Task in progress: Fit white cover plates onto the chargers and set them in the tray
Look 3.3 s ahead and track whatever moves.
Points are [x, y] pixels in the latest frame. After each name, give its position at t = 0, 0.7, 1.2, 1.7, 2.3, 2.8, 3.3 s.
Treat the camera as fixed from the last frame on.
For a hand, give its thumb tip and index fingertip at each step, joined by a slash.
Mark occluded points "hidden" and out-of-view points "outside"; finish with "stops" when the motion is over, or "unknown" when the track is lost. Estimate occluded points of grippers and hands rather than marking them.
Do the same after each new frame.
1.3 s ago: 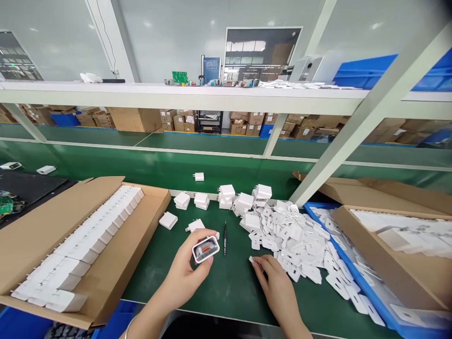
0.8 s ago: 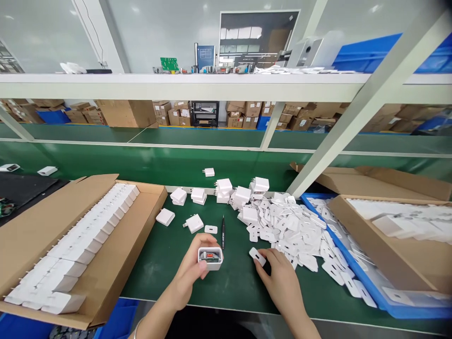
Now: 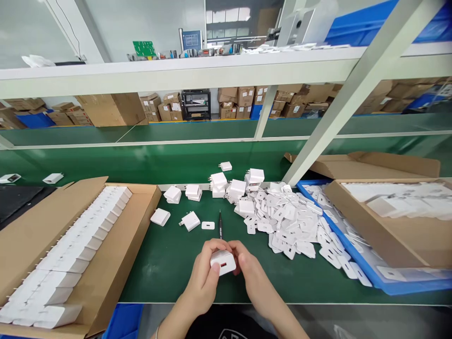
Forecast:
white charger: [222, 262] [226, 251] [215, 258] [77, 273] [92, 253] [97, 267] [97, 267]
white cover plate: [225, 266] [227, 262] [216, 273] hidden hidden hidden hidden
white charger: [190, 221] [190, 221] [190, 221] [190, 221] [190, 221] [193, 220] [215, 234]
white cover plate: hidden hidden hidden hidden [241, 233] [246, 244] [246, 242]
left hand: [216, 259]/[226, 252] [218, 256]/[231, 248] [200, 252]/[212, 237] [96, 268]/[93, 262] [109, 255]/[98, 252] [194, 223]/[194, 209] [216, 240]/[215, 220]
right hand: [238, 250]/[222, 251] [229, 255]/[225, 243] [215, 272]/[212, 245] [245, 244]/[249, 229] [241, 249]/[239, 243] [244, 247]/[243, 240] [249, 245]/[245, 238]

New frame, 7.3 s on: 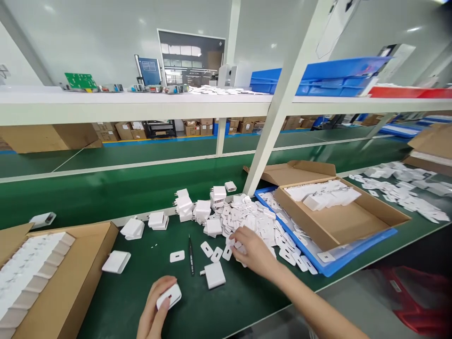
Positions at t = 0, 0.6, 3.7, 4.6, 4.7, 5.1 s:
white charger: [169, 298] [196, 298] [180, 299] [193, 301] [193, 299] [192, 304]
white cover plate: [169, 298] [196, 299] [180, 307] [196, 311] [195, 308] [193, 312]
left hand: [167, 293]/[177, 284] [190, 297]/[200, 287] [170, 299]/[180, 288] [190, 312]/[193, 286] [184, 306]/[192, 286] [183, 307]/[192, 291]
right hand: [233, 246]/[230, 242] [203, 281]/[196, 280] [261, 238]/[255, 239] [201, 299]/[190, 273] [197, 306]/[190, 276] [197, 319]/[192, 303]

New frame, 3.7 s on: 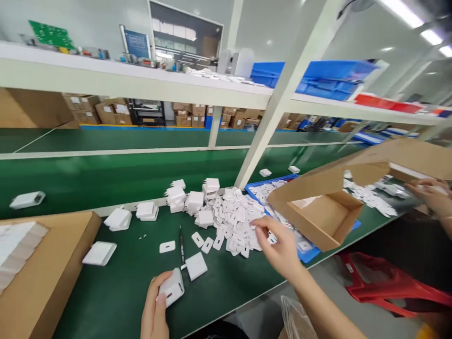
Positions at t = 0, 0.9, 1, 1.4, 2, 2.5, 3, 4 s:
white charger: [171, 287] [186, 287] [186, 286] [185, 290] [187, 291] [178, 293] [150, 314] [34, 305]
white cover plate: [172, 295] [189, 298] [188, 296] [186, 299] [189, 304] [181, 308] hidden hidden
left hand: [161, 288]/[171, 277] [183, 299]/[186, 275] [176, 294]/[184, 274] [176, 295]/[184, 279] [180, 302]/[187, 283] [174, 302]/[187, 289] [125, 335]/[149, 286] [57, 298]/[41, 291]
right hand: [255, 228]/[249, 229] [195, 286]/[183, 262] [190, 293]/[184, 265] [191, 305]/[186, 291] [191, 293]/[180, 279] [182, 297]/[176, 289] [158, 324]/[155, 292] [132, 310]/[130, 273]

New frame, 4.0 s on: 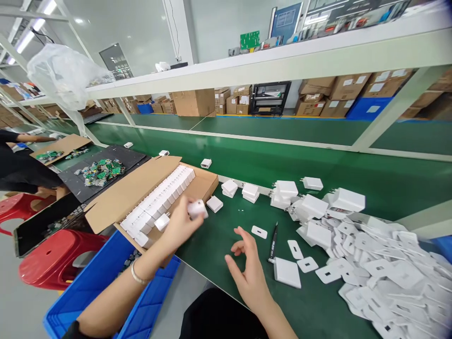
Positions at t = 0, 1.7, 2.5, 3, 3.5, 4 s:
white charger: [196, 209] [155, 236] hidden hidden [151, 232] [151, 232]
white charger: [206, 163] [249, 172] [228, 186] [218, 217] [227, 214] [250, 245]
left hand: [200, 213]/[196, 204] [152, 237]/[154, 232] [179, 212]/[181, 210] [159, 226]/[159, 223] [238, 216]/[227, 205] [246, 246]/[242, 222]
right hand: [232, 253]/[237, 229] [259, 173]/[248, 168] [240, 196]/[239, 188] [235, 227]/[223, 204] [288, 283]/[280, 262] [267, 248]/[262, 236]

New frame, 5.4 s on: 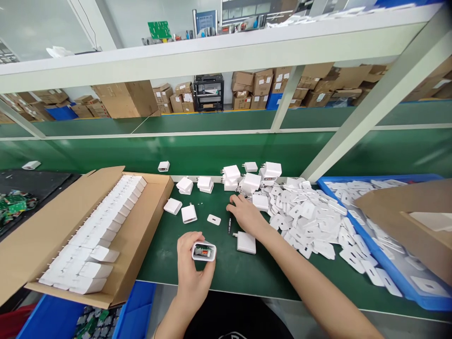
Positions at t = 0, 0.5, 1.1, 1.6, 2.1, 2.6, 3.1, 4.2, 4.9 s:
white charger: [203, 251] [206, 255] [214, 261] [216, 264] [217, 261] [216, 259] [214, 257] [214, 256] [207, 250]
black tweezers: [230, 223] [254, 203] [268, 264] [267, 268] [266, 267] [264, 255] [255, 254] [254, 275] [253, 231]
left hand: [207, 249]/[203, 237] [209, 247]/[207, 240] [212, 251]/[215, 246] [212, 251]/[216, 249] [213, 250]/[218, 247] [213, 250]/[218, 245] [215, 251]/[214, 242] [222, 256]/[213, 243] [216, 248]/[207, 239]
right hand: [239, 211]/[228, 212] [249, 208]/[240, 207] [252, 267]/[243, 266] [247, 271]/[238, 268] [244, 270]/[237, 265] [250, 259]/[240, 261] [239, 258]/[230, 257] [233, 280]/[226, 269] [241, 229]/[232, 226]

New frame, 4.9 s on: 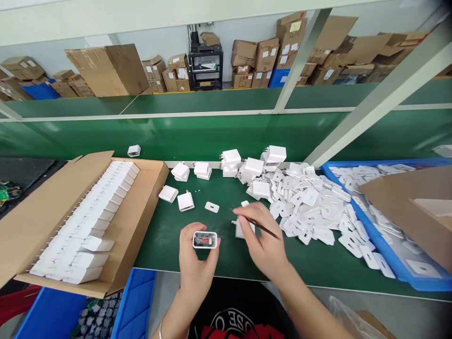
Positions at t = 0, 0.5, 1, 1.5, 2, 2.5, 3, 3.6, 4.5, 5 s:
white charger: [204, 240] [196, 240] [194, 236] [198, 235] [202, 242] [203, 241] [206, 240] [202, 240] [210, 237] [210, 238]
black tweezers: [256, 223] [241, 210] [231, 201] [224, 194] stops
white cover plate: [212, 207] [210, 207] [211, 204] [201, 234] [203, 245] [204, 245] [207, 242] [202, 242] [210, 249] [210, 251]
left hand: [214, 238]/[204, 229] [206, 241]/[196, 231] [178, 239]/[192, 225] [189, 232]/[200, 226] [188, 247]/[203, 236] [200, 244]/[205, 235] [193, 241]/[206, 234] [199, 232]/[206, 236] [204, 246]/[205, 227] [202, 247]/[205, 229]
right hand: [241, 220]/[231, 216] [213, 206]/[214, 201] [214, 201]/[210, 205] [201, 234]/[195, 231] [202, 237]/[198, 236] [205, 236]/[199, 233] [198, 240]/[200, 233] [210, 229]/[201, 234] [211, 247]/[209, 231] [208, 247]/[210, 233]

